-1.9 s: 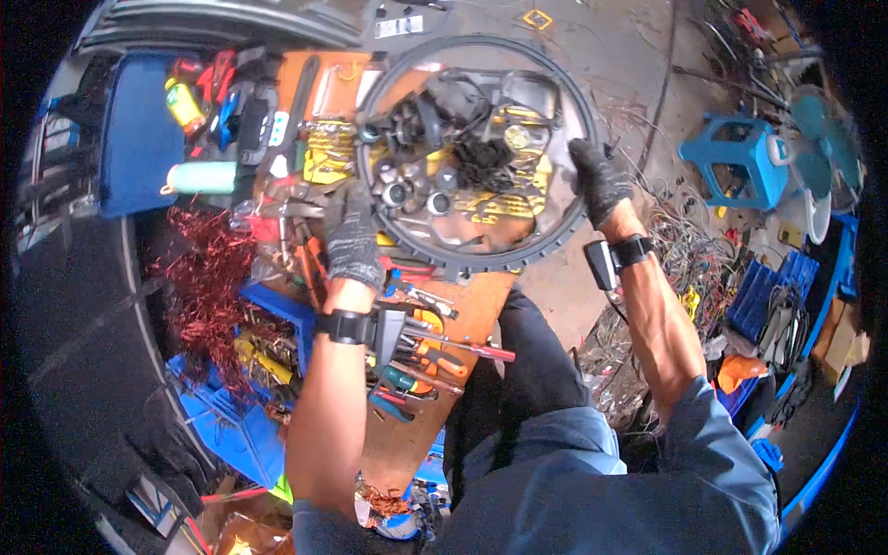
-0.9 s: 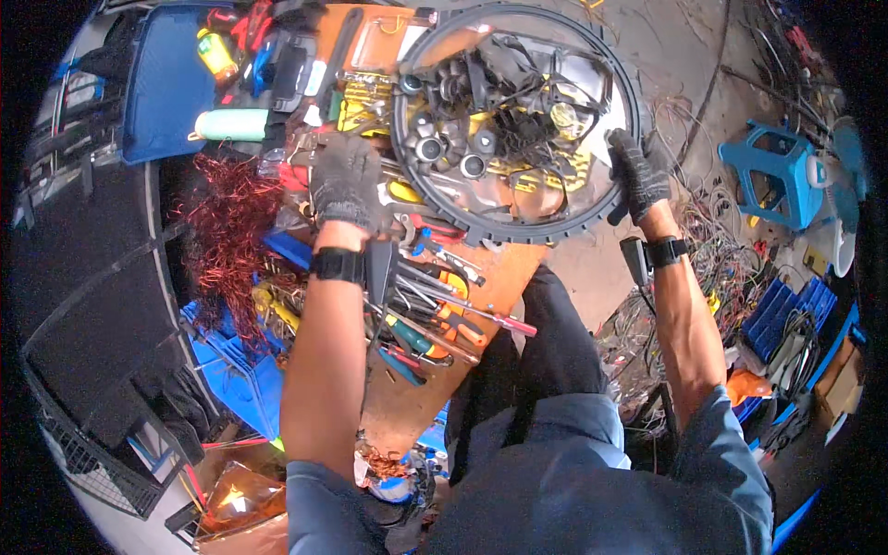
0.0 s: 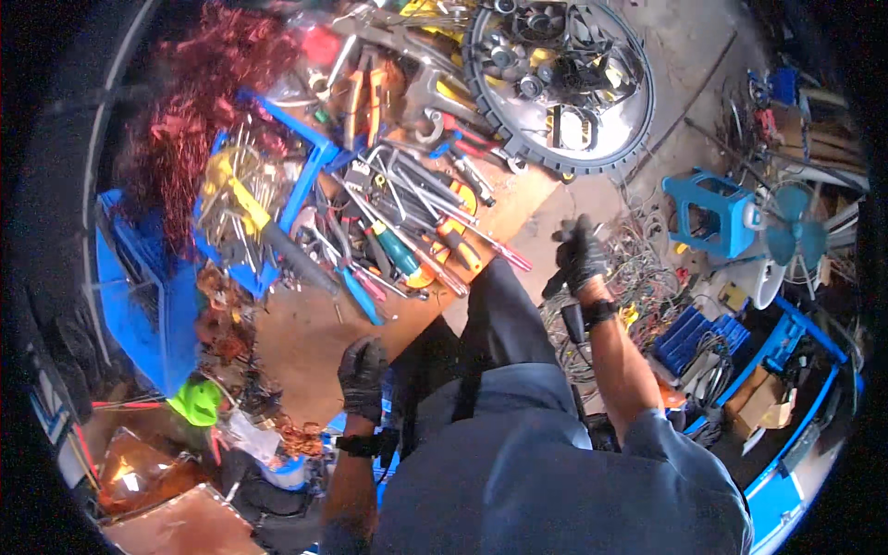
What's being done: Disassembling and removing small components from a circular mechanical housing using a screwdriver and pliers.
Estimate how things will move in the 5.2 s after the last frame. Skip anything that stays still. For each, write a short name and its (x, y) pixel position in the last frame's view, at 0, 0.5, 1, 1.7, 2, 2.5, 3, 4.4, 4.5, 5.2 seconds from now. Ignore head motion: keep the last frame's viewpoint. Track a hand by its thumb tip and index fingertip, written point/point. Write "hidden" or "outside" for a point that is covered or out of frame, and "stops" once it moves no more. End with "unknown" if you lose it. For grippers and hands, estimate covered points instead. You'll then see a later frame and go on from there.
teal-handled screwdriver: (555, 283) (542, 313) (463, 331) (466, 338) (458, 335) hidden hidden (451, 324) (465, 331) (459, 257)
left hand: (373, 351)/(371, 345) (351, 384)/(348, 380) (348, 365)/(345, 360) (349, 346)/(351, 344) (350, 345)/(349, 344) (346, 345)/(346, 344) (345, 345)/(345, 343) (343, 349)/(343, 347) (343, 350)/(342, 348) (345, 379)/(344, 375)
right hand: (585, 215)/(562, 223) (552, 250)/(541, 257) (452, 315)/(444, 293) (445, 316)/(441, 303) (442, 312)/(437, 304) (436, 310)/(421, 298) (438, 305)/(429, 291) (450, 292)/(452, 271) (450, 291)/(451, 270) (422, 156)/(409, 137)

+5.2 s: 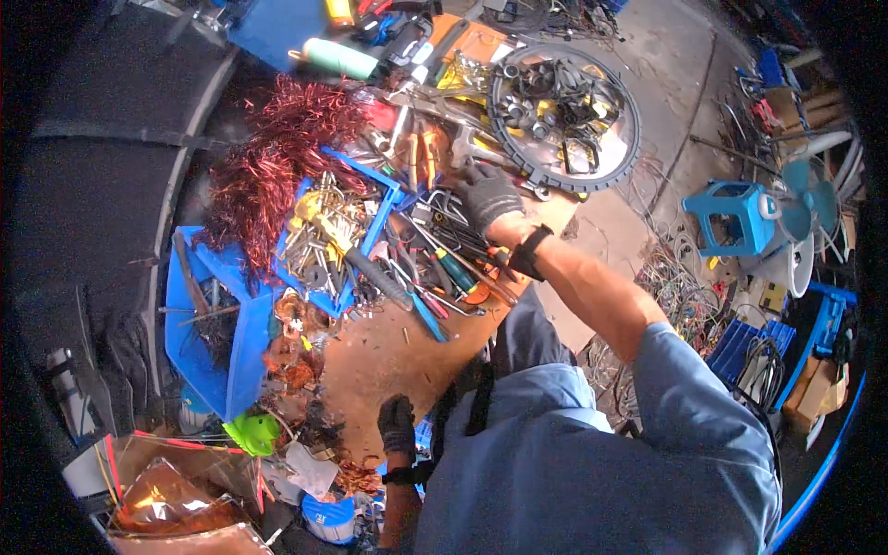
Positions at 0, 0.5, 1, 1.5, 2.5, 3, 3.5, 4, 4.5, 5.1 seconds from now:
teal-handled screwdriver: (505, 277) (495, 222) stops
left hand: (409, 405)/(407, 401) (437, 455)/(433, 449) (434, 463)/(433, 453) (443, 458)/(438, 453) (420, 437)/(417, 430) (427, 385)/(426, 386) (446, 444)/(444, 446) (450, 458)/(449, 458) (445, 457)/(443, 457) (443, 450)/(440, 451)
right hand: (468, 197)/(457, 184) (436, 160)/(433, 142) (432, 146)/(430, 137) (437, 149)/(434, 141) (454, 169)/(442, 152) (405, 249)/(402, 236) (401, 168)/(390, 151) (388, 151)/(376, 139) (393, 147)/(384, 144) (412, 142)/(409, 136)

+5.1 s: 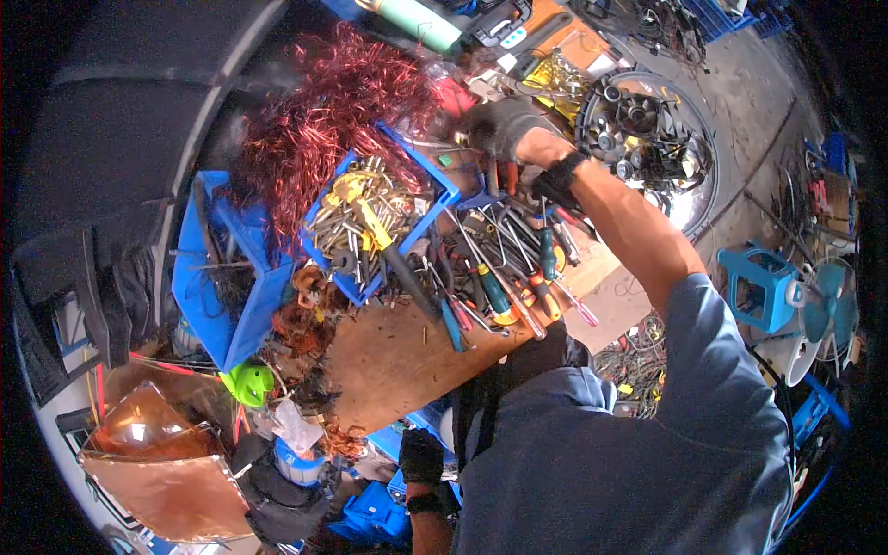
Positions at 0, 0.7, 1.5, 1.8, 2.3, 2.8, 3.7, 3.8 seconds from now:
left hand: (430, 442)/(427, 442) (431, 441)/(425, 441) (440, 452)/(436, 452) (439, 453)/(436, 454) (425, 435)/(420, 434) (413, 390)/(409, 385) (339, 259)/(367, 266) (338, 260)/(365, 268)
right hand: (481, 137)/(478, 127) (434, 195)/(432, 174) (434, 140)/(438, 140) (448, 148)/(440, 135) (514, 238)/(510, 238) (479, 347)/(477, 339) (457, 280)/(448, 264) (452, 273)/(441, 257)

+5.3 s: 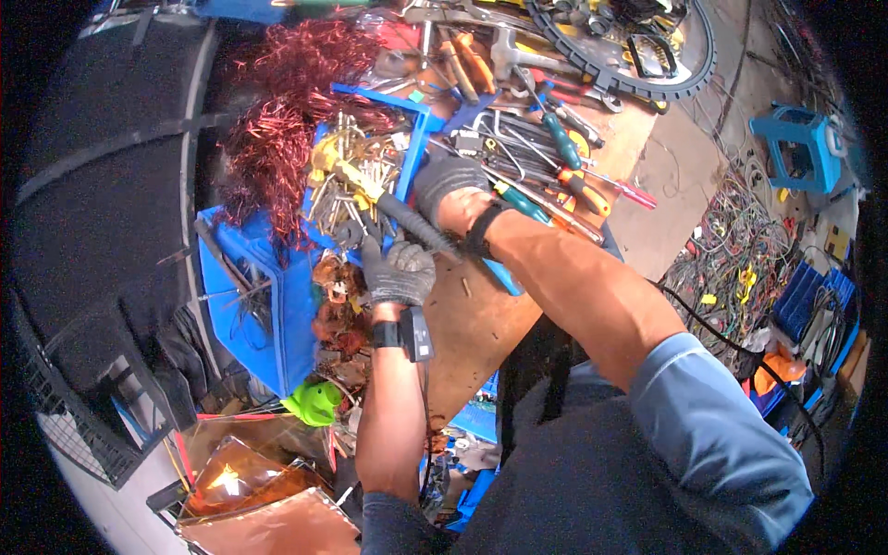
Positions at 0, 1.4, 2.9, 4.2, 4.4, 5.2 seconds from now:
yellow hammer with black grip: (383, 200) (383, 200) (383, 200) (414, 171) (406, 162) (401, 155)
blue-handled tool: (499, 275) (499, 275) (499, 275) (515, 225) (535, 180) (544, 162)
green and yellow screwdriver: (524, 204) (524, 204) (524, 204) (528, 176) (530, 177) (540, 178)
left hand: (363, 233)/(392, 234) (475, 361)/(473, 352) (466, 242)/(472, 251) (468, 202)/(473, 210) (496, 167)/(498, 192) (438, 189)/(427, 190)
right hand: (431, 196)/(431, 179) (482, 175)/(488, 170) (507, 155)/(515, 148) (529, 221)/(527, 207) (569, 170)/(556, 132) (590, 136)/(589, 141)

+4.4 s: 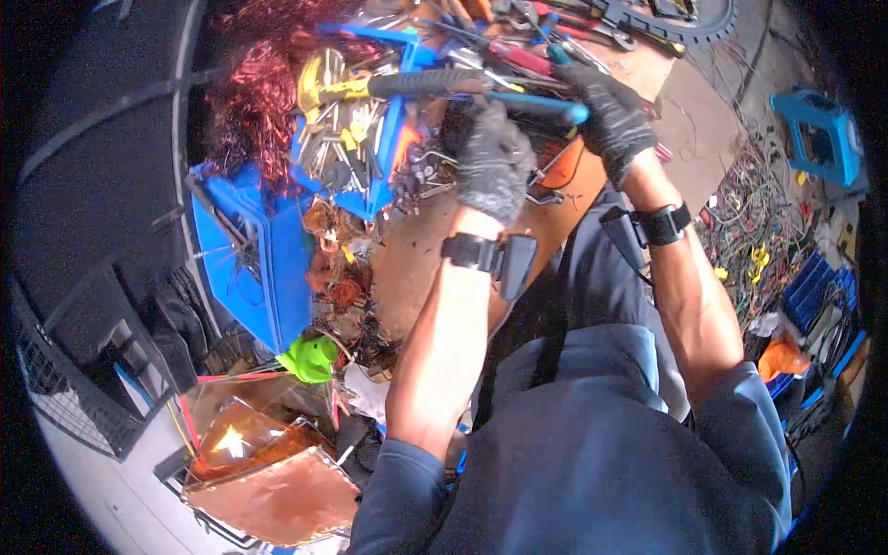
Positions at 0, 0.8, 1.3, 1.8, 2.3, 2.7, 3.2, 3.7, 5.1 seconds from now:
blue-handled tool: (534, 107) (548, 94) (546, 104) (543, 111) (554, 125) stops
L-shaped metal socket wrench: hidden (505, 185) (505, 185) (505, 185) (505, 185) (505, 185) (476, 175) (486, 180) (509, 187)
small silver socket bit: hidden (422, 131) (415, 125) (408, 182) (420, 138) (402, 166) hidden hidden (383, 199)
left hand: (493, 99)/(496, 126) (434, 128)/(423, 130) (430, 122)/(419, 123) (425, 177)/(422, 172) (434, 128)/(425, 126) (417, 158)/(415, 168) (459, 203)/(457, 196) (432, 201)/(428, 199) (407, 198)/(402, 188)
right hand: (577, 107)/(561, 64) (599, 71)/(599, 79) (595, 94)/(594, 103) (594, 113)/(597, 113) (605, 162)/(614, 133) (599, 203)/(608, 179) (508, 206)/(509, 181) (548, 209)/(554, 200) (612, 215)/(615, 212)

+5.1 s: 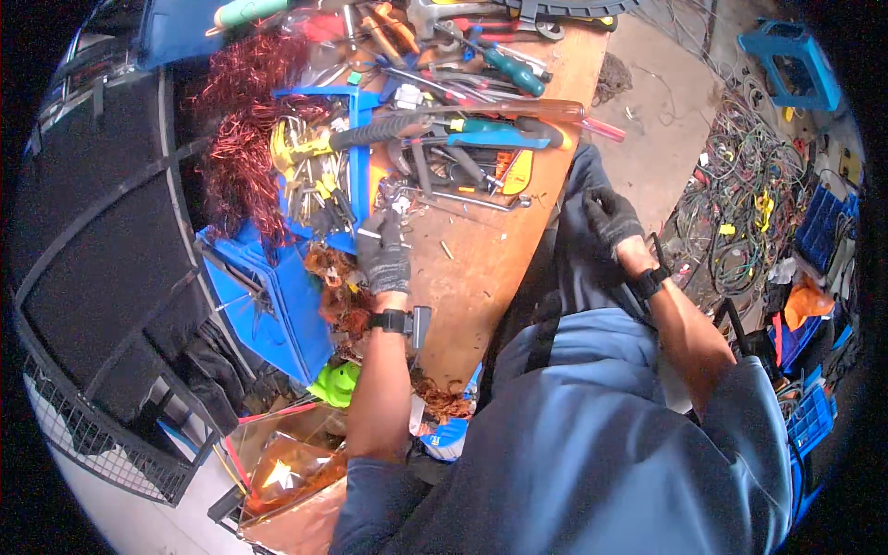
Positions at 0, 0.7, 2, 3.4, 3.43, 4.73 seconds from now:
small silver socket bit: (369, 233) hidden (301, 248) (310, 262) (311, 263) (322, 266)
left hand: (390, 227)/(385, 219) (348, 257)/(360, 252) (326, 246)/(332, 262) (313, 244)/(313, 265) (314, 245)/(314, 264) (324, 249)/(329, 259)
right hand: (587, 203)/(593, 198) (452, 263)/(451, 251) (378, 212)/(372, 210) (404, 249)/(401, 233) (403, 248)/(400, 232) (390, 248)/(381, 220)

